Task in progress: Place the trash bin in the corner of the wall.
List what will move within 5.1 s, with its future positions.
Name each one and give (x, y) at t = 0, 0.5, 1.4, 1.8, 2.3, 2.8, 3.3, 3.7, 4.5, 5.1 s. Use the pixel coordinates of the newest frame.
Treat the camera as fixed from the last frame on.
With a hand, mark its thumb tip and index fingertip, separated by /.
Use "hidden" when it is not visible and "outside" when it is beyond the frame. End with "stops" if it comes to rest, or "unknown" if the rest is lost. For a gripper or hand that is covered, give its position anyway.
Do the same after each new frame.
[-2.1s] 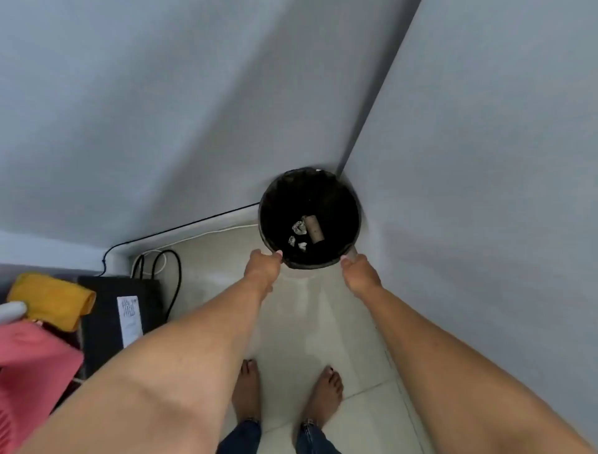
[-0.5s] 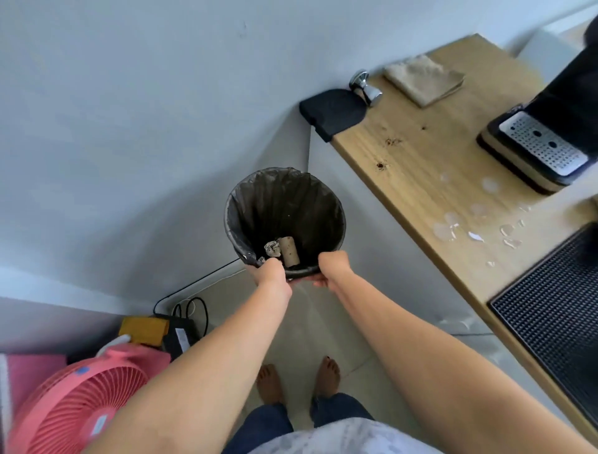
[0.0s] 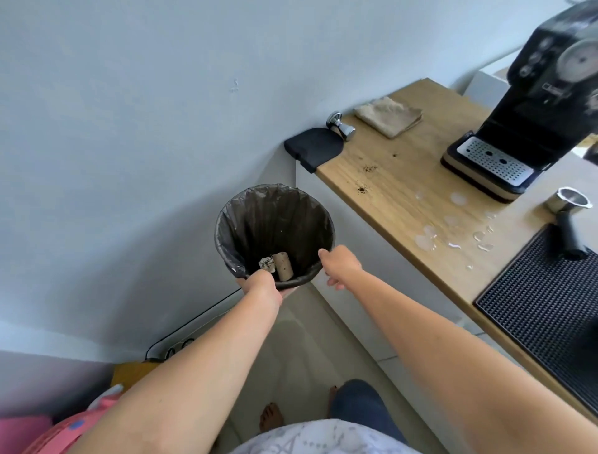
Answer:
black lined trash bin: (275, 236) (281, 221) (279, 218) (277, 215) (284, 218) (290, 228) (293, 233) (296, 231) (289, 229) (290, 226)
beige rag: (388, 116) (388, 116) (392, 111) (406, 95) (419, 116) (399, 140) (332, 190) (374, 137) (339, 182) (432, 105)
left hand: (264, 283)/(249, 266) (284, 268)/(265, 263) (308, 258)/(293, 259) (303, 255)/(288, 254) (304, 259)/(285, 260) (303, 276)/(278, 274) (305, 280)/(285, 283) (309, 279)/(282, 275) (302, 277)/(282, 276) (300, 275)/(273, 272)
right hand: (325, 252)/(328, 268) (378, 168)/(370, 165) (374, 121)/(384, 112) (422, 86)/(413, 97) (420, 127)/(418, 129) (388, 148)/(388, 143) (322, 197)/(320, 187) (397, 123)/(381, 138) (323, 189)/(329, 177) (433, 102)/(422, 117)

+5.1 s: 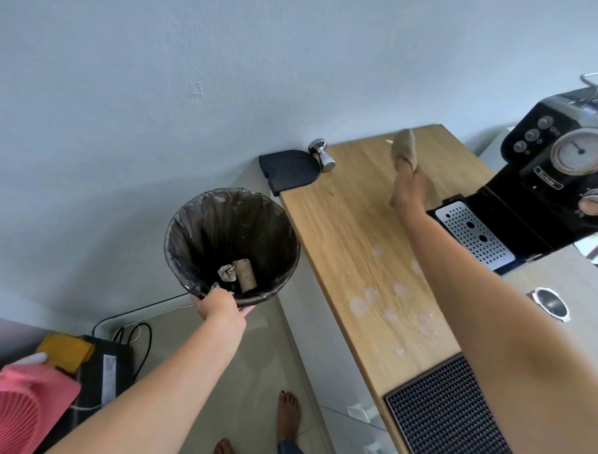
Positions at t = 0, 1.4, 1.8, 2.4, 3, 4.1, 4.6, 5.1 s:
black lined trash bin: (232, 247) (231, 245) (230, 244) (231, 247) (233, 248) (213, 257) (229, 272) (242, 287)
beige rag: (406, 159) (389, 176) (308, 205) (297, 209) (352, 200) (351, 210) stops
left hand: (222, 303)/(199, 291) (221, 300)/(200, 286) (214, 294)/(203, 289) (220, 301)/(191, 288) (221, 302)/(195, 284) (193, 305)/(187, 294) (211, 313)/(210, 309) (225, 317)/(224, 314)
right hand: (405, 156)/(395, 169) (384, 173)/(384, 183) (282, 213)/(289, 197) (317, 187)/(305, 198) (320, 208)/(335, 193) (268, 270)/(267, 266) (274, 286)/(273, 283) (273, 304)/(277, 300)

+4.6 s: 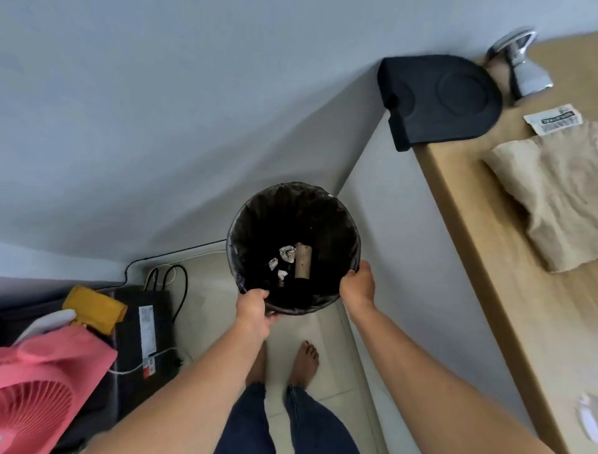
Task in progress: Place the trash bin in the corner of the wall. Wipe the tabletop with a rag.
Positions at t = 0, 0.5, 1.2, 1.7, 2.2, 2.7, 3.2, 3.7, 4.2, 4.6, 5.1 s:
beige rag: (553, 192) (553, 192) (553, 192) (553, 192) (558, 182) (548, 186) (576, 252) outside (597, 401) (590, 397) outside
left hand: (267, 297)/(263, 288) (275, 284)/(272, 278) (274, 271)/(261, 273) (291, 236)/(302, 225) (482, 148)/(507, 141) (487, 124)/(518, 123) (551, 158)/(594, 164) (584, 213)/outside outside outside (594, 204)/outside
right hand: (356, 275)/(352, 268) (336, 278)/(339, 271) (333, 273)/(342, 268) (343, 252)/(337, 240) (542, 214)/(568, 180) (550, 195)/(552, 174) outside outside outside outside outside

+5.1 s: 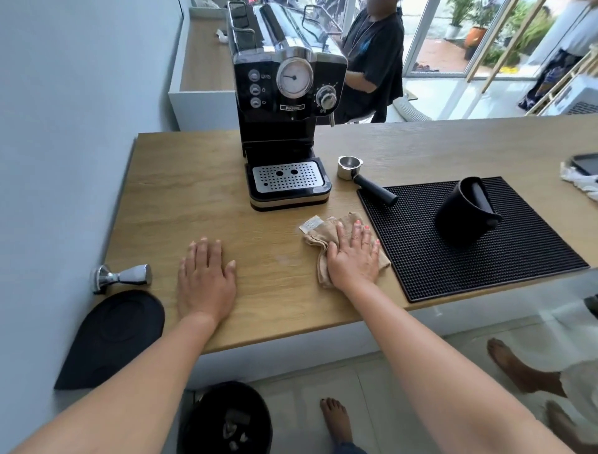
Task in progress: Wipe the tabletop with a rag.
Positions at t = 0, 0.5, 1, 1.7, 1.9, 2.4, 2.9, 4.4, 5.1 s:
beige rag: (341, 246) (304, 238) (319, 279) (301, 284) (348, 248) (310, 286) (248, 271) (223, 247) (267, 291)
left hand: (231, 260)/(217, 240) (224, 259)/(212, 238) (217, 259)/(209, 239) (216, 261)/(208, 241) (217, 259)/(209, 239) (212, 271)/(202, 248) (199, 280)/(189, 257) (136, 302)/(95, 300) (137, 305)/(96, 302)
right hand: (332, 241)/(343, 220) (280, 232)/(300, 211) (309, 288)/(302, 259) (291, 297)/(285, 266) (333, 249)/(340, 223) (300, 305)/(290, 272) (224, 286)/(220, 254) (210, 252)/(200, 230) (266, 312)/(243, 287)

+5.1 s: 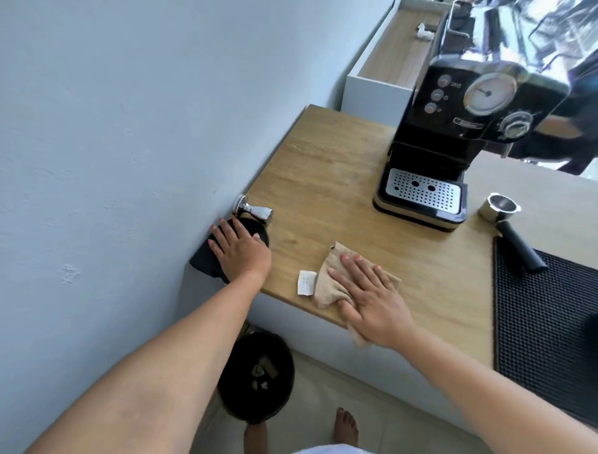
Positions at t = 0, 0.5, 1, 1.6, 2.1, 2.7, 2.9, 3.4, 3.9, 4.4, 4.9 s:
beige rag: (348, 284) (311, 276) (412, 278) (436, 268) (450, 278) (425, 277) (394, 257) (423, 262) (323, 316) (306, 350) (301, 280)
left hand: (252, 236)/(230, 220) (263, 253)/(245, 228) (340, 256)/(342, 235) (344, 240)/(338, 221) (338, 240)/(338, 220) (335, 241)/(336, 220) (334, 240)/(335, 219) (332, 267)/(329, 244) (252, 309)/(263, 299) (241, 303)/(293, 335) (281, 257)/(283, 256)
right hand: (342, 299)/(333, 268) (297, 291)/(297, 260) (393, 275)/(413, 254) (420, 262)/(444, 245) (437, 279)/(452, 254) (417, 284)/(416, 254) (381, 265)/(386, 236) (409, 267)/(416, 239) (314, 336)/(307, 302) (329, 336)/(314, 338) (333, 263)/(331, 262)

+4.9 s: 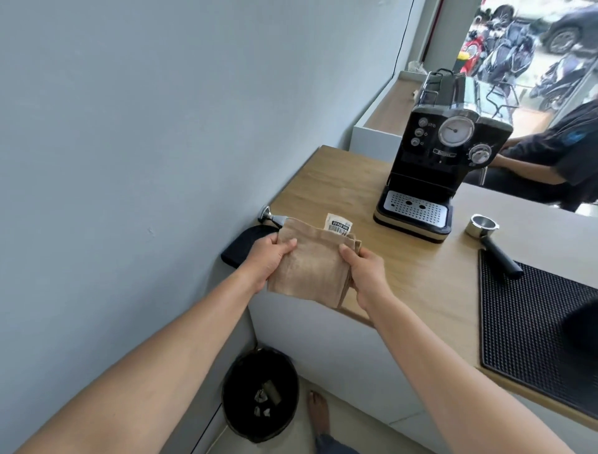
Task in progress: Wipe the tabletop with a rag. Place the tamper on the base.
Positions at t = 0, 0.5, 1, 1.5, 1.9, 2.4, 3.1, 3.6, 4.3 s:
beige rag: (313, 263) (313, 196) (314, 193) (314, 195) (314, 189) stops
metal coffee tamper: (271, 217) (271, 217) (271, 217) (271, 217) (271, 217) (271, 217) (274, 212) (314, 216) (295, 240)
black rubber tamper base: (245, 246) (245, 246) (245, 246) (245, 246) (245, 246) (245, 246) (257, 250) (270, 256) (286, 263)
left hand: (298, 242)/(300, 242) (299, 171)/(297, 179) (298, 170)/(300, 161) (316, 178)/(313, 176) (312, 170)/(315, 165) (267, 199)/(273, 201) (249, 257)/(233, 256) (264, 266)/(243, 266) (281, 272)/(257, 273)
right hand: (339, 247)/(338, 248) (337, 183)/(336, 189) (334, 181)/(337, 174) (321, 185)/(325, 176) (322, 186)/(321, 180) (289, 203)/(293, 202) (278, 218)/(278, 219) (323, 200)/(319, 211) (288, 224)/(296, 230)

